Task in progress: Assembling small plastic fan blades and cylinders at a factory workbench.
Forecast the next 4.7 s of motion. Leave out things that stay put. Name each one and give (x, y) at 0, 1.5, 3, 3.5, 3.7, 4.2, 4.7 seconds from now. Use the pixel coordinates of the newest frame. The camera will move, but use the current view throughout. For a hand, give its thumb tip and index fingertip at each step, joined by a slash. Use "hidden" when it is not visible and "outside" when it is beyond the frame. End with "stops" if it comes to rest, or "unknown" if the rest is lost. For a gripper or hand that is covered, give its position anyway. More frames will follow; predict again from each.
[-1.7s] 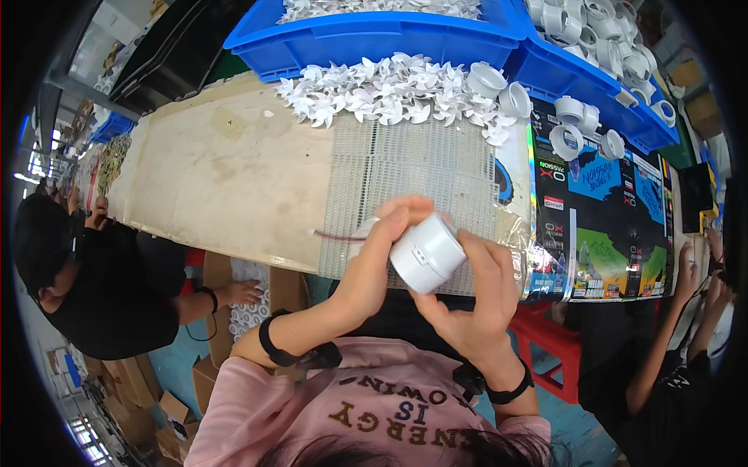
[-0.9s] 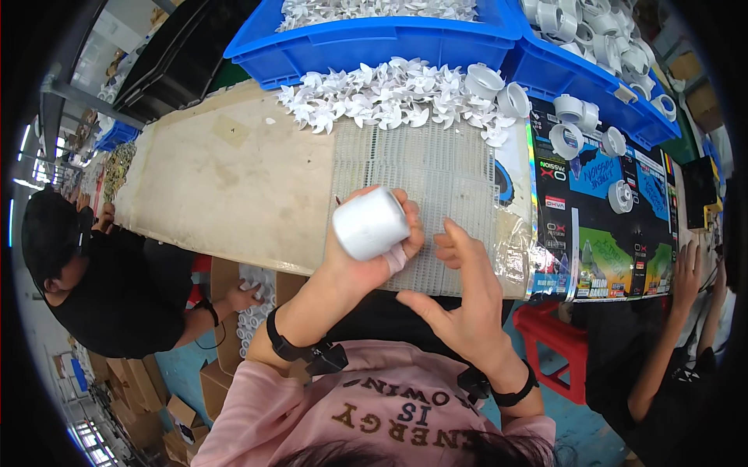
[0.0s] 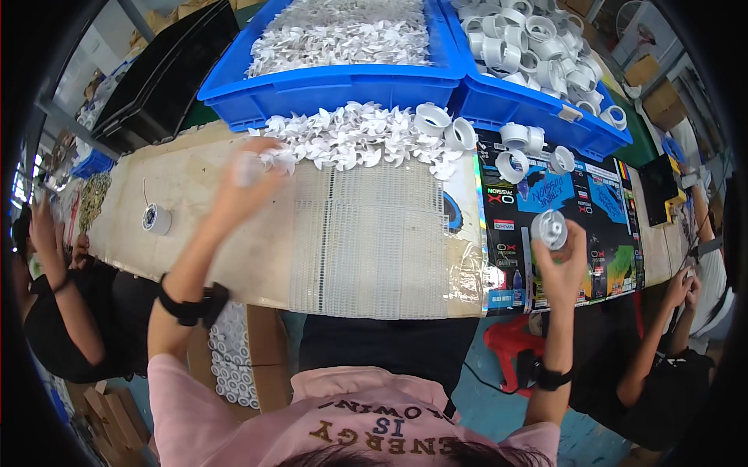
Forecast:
white motor housing with wire: (549, 230) (385, 297) (384, 301) (382, 305) (377, 310) (397, 302) (317, 280)
white plastic fan blade: hidden (355, 288) (385, 313) (384, 315) (383, 315) (382, 317) (361, 296)
left hand: (282, 169)/(277, 146) (372, 265)/(387, 265) (402, 271)/(418, 258) (400, 279)/(416, 266) (385, 285)/(408, 274) (389, 286)/(417, 283) (350, 261)/(376, 261)
right hand: (536, 240)/(560, 220) (383, 342)/(410, 279) (391, 338)/(423, 287) (390, 344)/(418, 290) (393, 353)/(412, 295) (406, 344)/(413, 281) (571, 173)/(577, 168)

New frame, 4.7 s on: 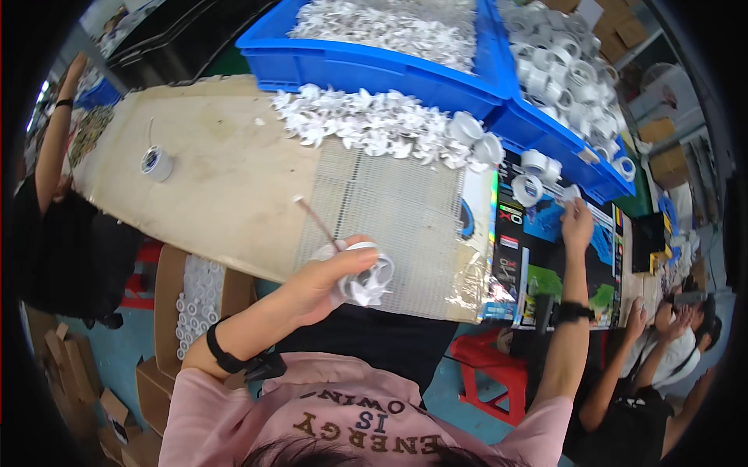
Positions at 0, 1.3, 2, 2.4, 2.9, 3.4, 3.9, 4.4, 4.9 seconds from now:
white motor housing with wire: (362, 266) (362, 297) (354, 325) (351, 302) (360, 295) (347, 296) (219, 175) (140, 174) (143, 168)
white plastic ring cover: (570, 196) (397, 301) (394, 327) (389, 306) (391, 279) (372, 277) (233, 171) hidden hidden
left hand: (365, 250)/(384, 253) (375, 276)/(386, 277) (374, 310)/(379, 297) (366, 281)/(378, 284) (349, 233)/(386, 248) (341, 240)/(364, 263) (211, 134)/(215, 144) (143, 124)/(125, 118) (381, 192)/(394, 166)
right hand: (567, 203)/(573, 199) (376, 337)/(408, 281) (373, 357)/(402, 308) (363, 342)/(397, 288) (367, 313)/(408, 278) (350, 310)/(385, 276) (387, 284)/(393, 269) (377, 282)/(380, 277) (381, 282)/(386, 278)

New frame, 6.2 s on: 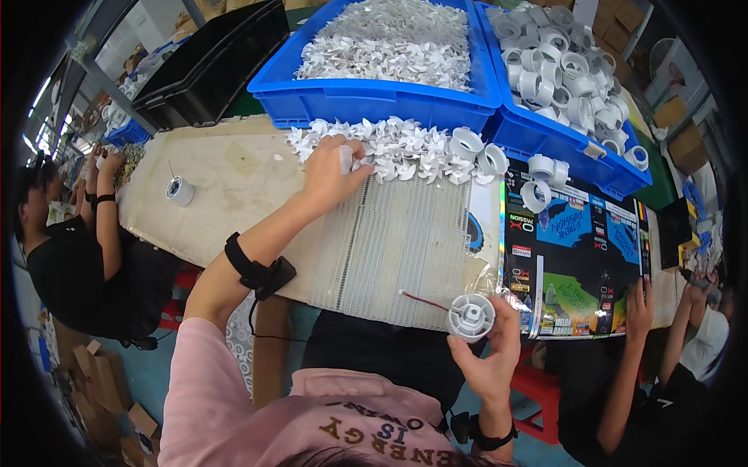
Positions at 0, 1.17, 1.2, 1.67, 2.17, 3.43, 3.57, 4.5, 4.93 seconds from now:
white motor housing with wire: (471, 316) (402, 316) (400, 316) (399, 307) (384, 316) (383, 276) (388, 276) (387, 289) (389, 298)
white plastic fan blade: hidden (371, 309) (372, 311) (374, 317) (369, 313) (401, 287) (406, 298) (395, 305) (393, 294)
white plastic ring cover: (535, 195) (535, 195) (535, 195) (535, 195) (535, 195) (485, 258) (437, 308) (414, 311) (404, 317)
left hand: (368, 170)/(358, 159) (402, 284)/(387, 299) (401, 285)/(389, 299) (402, 282)/(429, 273) (368, 261)/(429, 285) (385, 261)/(415, 272) (389, 275)/(414, 271) (381, 282)/(399, 283) (382, 303)/(398, 288)
right hand: (452, 338)/(488, 298) (390, 350)/(423, 295) (390, 350)/(423, 295) (390, 343)/(424, 287) (379, 356)/(413, 300) (488, 263)/(497, 258) (438, 309)/(459, 284) (410, 330)/(423, 302) (394, 336)/(409, 308)

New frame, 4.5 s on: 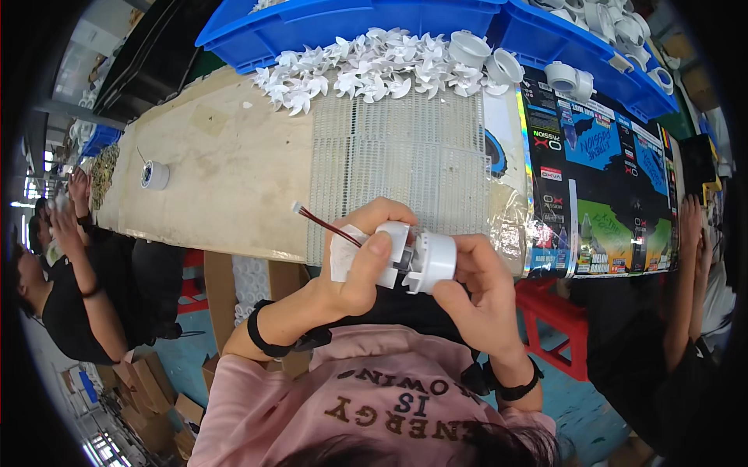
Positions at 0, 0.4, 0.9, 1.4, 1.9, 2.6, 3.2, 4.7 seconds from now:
white motor housing with wire: (390, 253) (390, 270) (392, 288) (383, 246) (395, 265) (373, 293) (154, 179) (159, 175)
white plastic fan blade: (408, 258) (404, 243) (401, 227) (397, 213) hidden hidden hidden hidden
white plastic ring cover: (432, 262) (424, 272) (426, 286) (394, 221) (410, 238) (408, 292) hidden hidden
left hand: (385, 233)/(410, 228) (390, 263)/(409, 235) (393, 287)/(415, 256) (369, 205)/(424, 216) (353, 227)/(405, 201) (349, 249)/(388, 250) (150, 153)/(142, 154) (292, 191)/(274, 155)
right hand: (431, 287)/(443, 248) (411, 298)/(427, 257) (399, 333)/(417, 276) (406, 270)/(445, 212) (395, 293)/(426, 237) (379, 323)/(418, 266) (514, 208)/(514, 201) (527, 209)/(527, 199)

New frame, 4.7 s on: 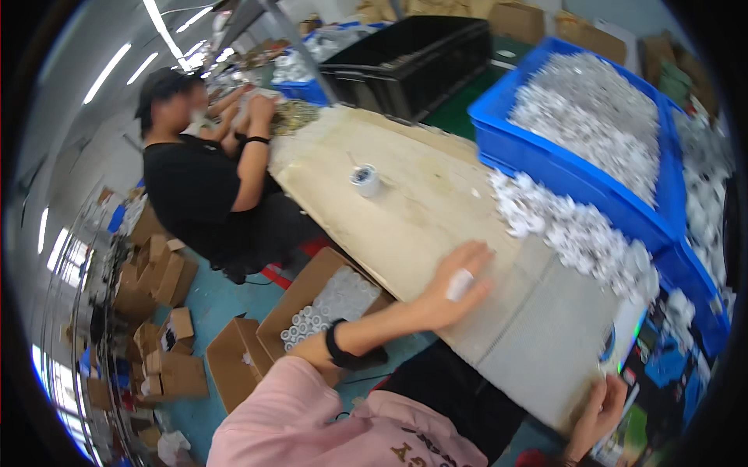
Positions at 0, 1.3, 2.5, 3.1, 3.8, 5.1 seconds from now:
left hand: (483, 286)/(485, 250) (427, 235)/(449, 224) (305, 258)/(359, 196) (537, 232)/(538, 228) (527, 211)/(538, 180) (573, 379)/(654, 252)

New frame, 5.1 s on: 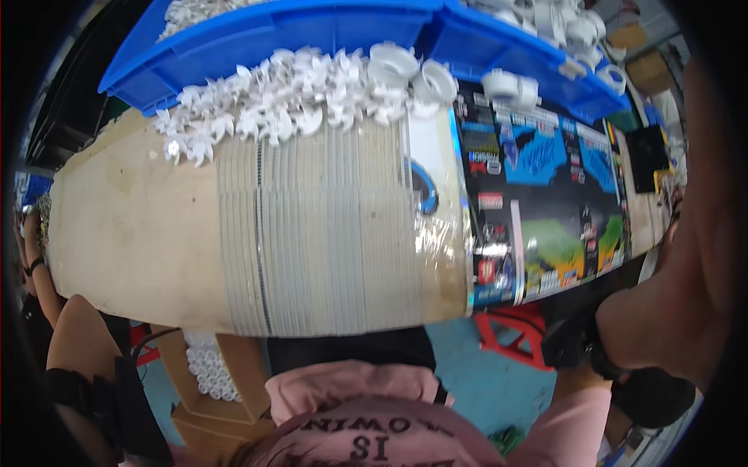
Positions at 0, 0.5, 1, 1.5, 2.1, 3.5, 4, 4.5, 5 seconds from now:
handful of white fan blades: hidden hidden hidden hidden hidden (279, 24) (280, 18) (273, 15) outside

